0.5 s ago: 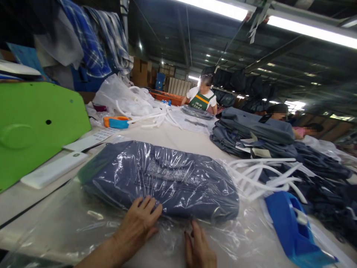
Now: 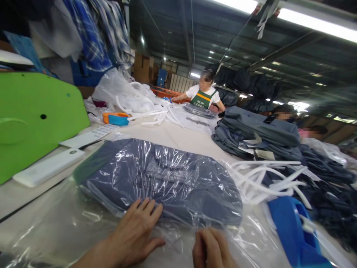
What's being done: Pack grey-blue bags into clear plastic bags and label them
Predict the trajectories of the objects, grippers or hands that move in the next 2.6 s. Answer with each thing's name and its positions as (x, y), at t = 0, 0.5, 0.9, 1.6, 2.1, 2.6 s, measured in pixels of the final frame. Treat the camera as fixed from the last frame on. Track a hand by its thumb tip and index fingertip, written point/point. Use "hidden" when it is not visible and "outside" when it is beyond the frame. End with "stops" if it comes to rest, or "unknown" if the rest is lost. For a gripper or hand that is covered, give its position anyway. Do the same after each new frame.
grey-blue bag in clear plastic bag: (161, 188) (165, 190) (166, 185) (162, 186) (160, 187) (146, 185)
left hand: (160, 240)/(164, 207) (153, 201)/(164, 194) (149, 211)/(161, 197) unknown
right hand: (203, 234)/(199, 231) (185, 211)/(177, 201) (177, 177)/(177, 167) unknown

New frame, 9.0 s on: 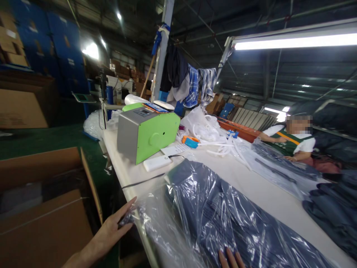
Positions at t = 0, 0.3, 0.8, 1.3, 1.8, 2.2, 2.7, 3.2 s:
grey-blue bag in clear plastic bag: (229, 223) (240, 239) (242, 253) (228, 246) (233, 253) (234, 251) (230, 252) (237, 238)
left hand: (134, 223)/(136, 200) (135, 204)/(136, 194) (129, 206)/(129, 203) (168, 253)/(166, 244) outside outside unknown

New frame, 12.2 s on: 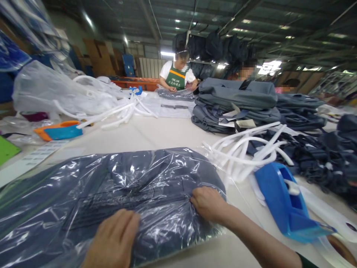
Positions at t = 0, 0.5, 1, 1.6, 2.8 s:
grey-blue bag in clear plastic bag: (120, 207) (126, 200) (137, 194) (143, 193) hidden
left hand: (137, 236)/(153, 223) (177, 215)/(188, 203) stops
right hand: (193, 197)/(196, 204) (234, 244)/(216, 201) (258, 228)/(255, 222) (251, 182)/(246, 185) (318, 211)/(314, 217)

